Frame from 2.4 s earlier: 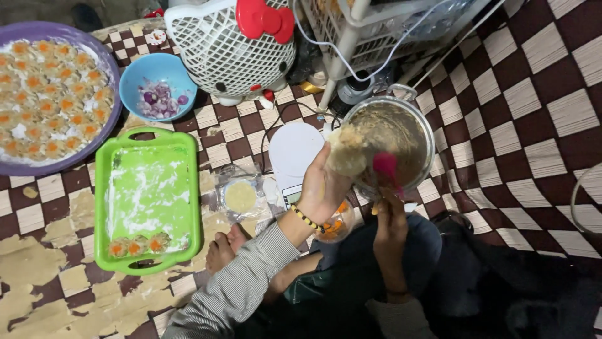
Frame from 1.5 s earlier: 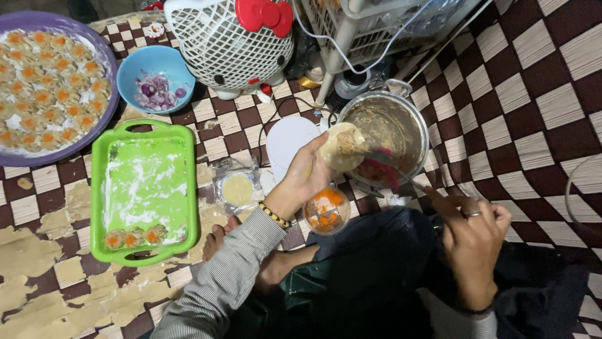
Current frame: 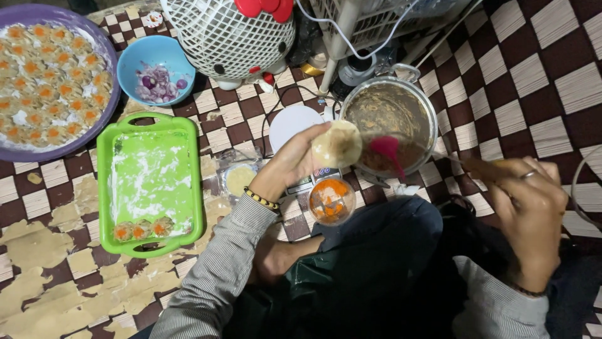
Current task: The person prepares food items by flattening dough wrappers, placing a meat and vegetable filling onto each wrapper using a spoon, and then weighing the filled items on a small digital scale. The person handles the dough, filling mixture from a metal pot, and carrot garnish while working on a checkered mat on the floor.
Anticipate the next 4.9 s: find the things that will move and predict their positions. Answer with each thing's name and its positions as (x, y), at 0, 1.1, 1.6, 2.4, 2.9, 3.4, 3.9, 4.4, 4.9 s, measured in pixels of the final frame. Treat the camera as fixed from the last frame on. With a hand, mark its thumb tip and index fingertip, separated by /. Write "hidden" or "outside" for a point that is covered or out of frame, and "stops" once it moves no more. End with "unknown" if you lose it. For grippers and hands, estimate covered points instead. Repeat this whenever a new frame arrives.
round dumpling wrapper with filling: (338, 144) (308, 131) (309, 134) (314, 128) (321, 128) (325, 126) (306, 130) (296, 138) (292, 137)
metal fork: (442, 155) hidden (394, 133) (411, 135) (365, 150) (379, 151) (417, 163) stops
left hand: (330, 125)/(347, 132) (294, 124)/(304, 125) (295, 126)/(304, 127) (295, 114)/(318, 115) (301, 113)/(325, 113) (308, 108)/(329, 112) (294, 117)/(310, 119) (289, 123)/(298, 133) (226, 101)/(231, 106)
right hand: (492, 174)/(484, 175) (397, 128)/(398, 128) (410, 134)/(410, 138) (438, 160)/(434, 147) (407, 188)/(389, 184) (415, 190)/(398, 182) (427, 186)/(423, 177) (431, 195)/(430, 184) (427, 192)/(427, 180)

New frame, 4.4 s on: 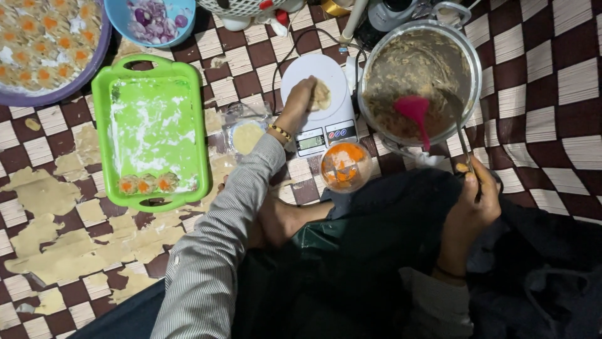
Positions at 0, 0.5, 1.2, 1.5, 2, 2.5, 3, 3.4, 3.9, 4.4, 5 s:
metal fork: (461, 134) (460, 131) (451, 131) (446, 137) (407, 125) (349, 122) (339, 121) (336, 122) (341, 123) (348, 127) (347, 122)
left hand: (311, 77)/(321, 90) (241, 46)/(247, 53) (262, 54)/(270, 58) (266, 57)/(272, 60) (288, 82)/(293, 82) (299, 100)/(299, 102) (302, 101)/(302, 102) (304, 103)/(309, 104) (302, 102)/(307, 101) (300, 100)/(309, 101) (296, 90)/(308, 91)
right hand: (473, 174)/(473, 160) (469, 170)/(470, 155) (462, 168)/(463, 156) (459, 168)/(459, 155) (441, 156)/(445, 156) (360, 150)/(362, 150) (348, 150)/(346, 146) (344, 149)/(340, 141) (357, 148)/(354, 149) (375, 134)/(367, 150) (372, 140)/(361, 151)

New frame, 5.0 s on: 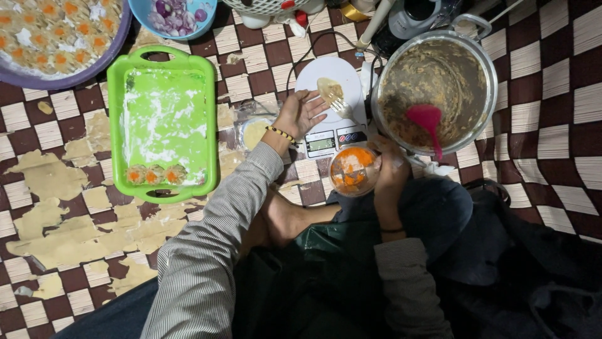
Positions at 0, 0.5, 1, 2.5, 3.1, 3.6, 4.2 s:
round dumpling wrapper with filling: (330, 91) (330, 91) (330, 91) (330, 91) (332, 105) (332, 104) (336, 79)
metal fork: (358, 126) (390, 134) (413, 139) (411, 144) (411, 144) (411, 144) hidden
left hand: (308, 91)/(319, 93) (283, 77)/(292, 76) (283, 74)/(292, 74) (306, 94)/(306, 86) (317, 97)/(314, 93) (316, 97)/(314, 99) (317, 75)/(322, 70)
right hand: (383, 146)/(372, 156) (412, 158)/(402, 167) (440, 164)/(426, 161) (377, 127)/(368, 125) (351, 97)/(355, 99) (352, 95)/(352, 96) (360, 72)/(357, 70)

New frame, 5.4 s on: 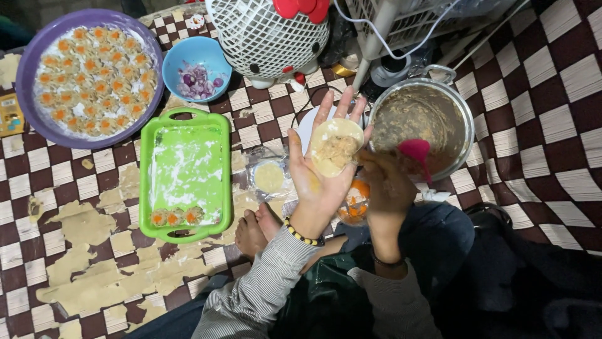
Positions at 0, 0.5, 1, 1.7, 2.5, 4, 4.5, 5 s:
round dumpling wrapper with filling: (335, 148) (334, 153) (335, 158) (335, 167) (342, 161) (338, 176) (337, 181) (337, 171)
left hand: (289, 125)/(330, 92) (298, 123)/(340, 93) (306, 119)/(356, 99) (318, 125)/(370, 115) (300, 117)/(360, 96) (313, 116)/(361, 101) (325, 121)/(370, 110) (310, 115)/(351, 91)
right hand: (365, 161)/(363, 153) (362, 161)/(361, 157) (363, 166)/(361, 162) (353, 167)/(354, 160) (355, 168)/(358, 164) (353, 173)/(356, 168) (351, 172)/(354, 169) (361, 176)/(359, 176)

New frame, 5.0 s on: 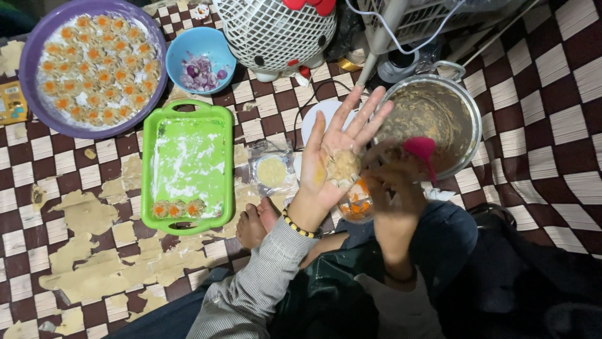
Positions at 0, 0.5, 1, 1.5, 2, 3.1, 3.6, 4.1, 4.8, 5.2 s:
round dumpling wrapper with filling: (342, 167) (343, 173) (340, 172) (357, 166) (354, 157) (301, 138) (302, 138) stops
left hand: (317, 109)/(359, 85) (330, 113)/(375, 91) (319, 109)/(365, 89) (323, 111)/(380, 98) (319, 112)/(366, 95) (274, 112)/(293, 98) (277, 112)/(294, 101) (279, 112)/(297, 99) (280, 111)/(298, 97) (280, 110)/(303, 92)
right hand: (367, 173)/(364, 172) (368, 175)/(367, 168) (309, 202)/(380, 132) (329, 160)/(397, 122) (375, 177)/(429, 125) (348, 213)/(354, 198) (352, 201)/(356, 192) (353, 199)/(355, 189) stops

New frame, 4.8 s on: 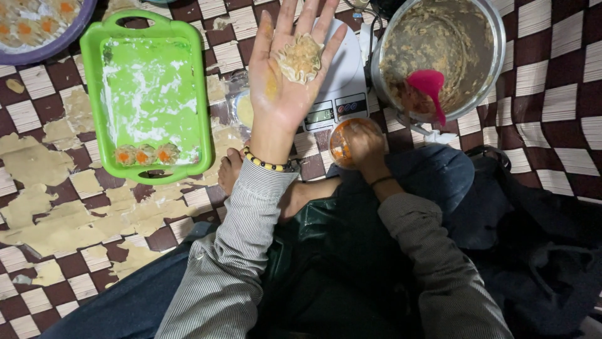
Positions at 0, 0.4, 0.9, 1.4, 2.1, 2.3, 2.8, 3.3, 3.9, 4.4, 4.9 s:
round dumpling wrapper with filling: (300, 59) (302, 60) (342, 82) (336, 82) (341, 84) (343, 87) (345, 91) (350, 93) (358, 113) (354, 111) (430, 80)
left hand: (265, 17)/outside (265, 15)/outside (314, 31)/outside (305, 35)/outside (320, 33)/outside (326, 33)/outside (331, 33)/outside (338, 33)/outside (336, 33)/(396, 15) (323, 29)/(388, 16) (392, 68)/(411, 82)
right hand: (344, 145)/(345, 128) (345, 143)/(347, 125) (385, 95)/(392, 93) (354, 90)/(352, 81) (361, 117)/(344, 89) (365, 117)/(349, 88) (377, 110)/(354, 81) (367, 123)/(404, 69) (325, 141)/(435, 51) (353, 98)/(456, 65) (399, 74)/(457, 54)

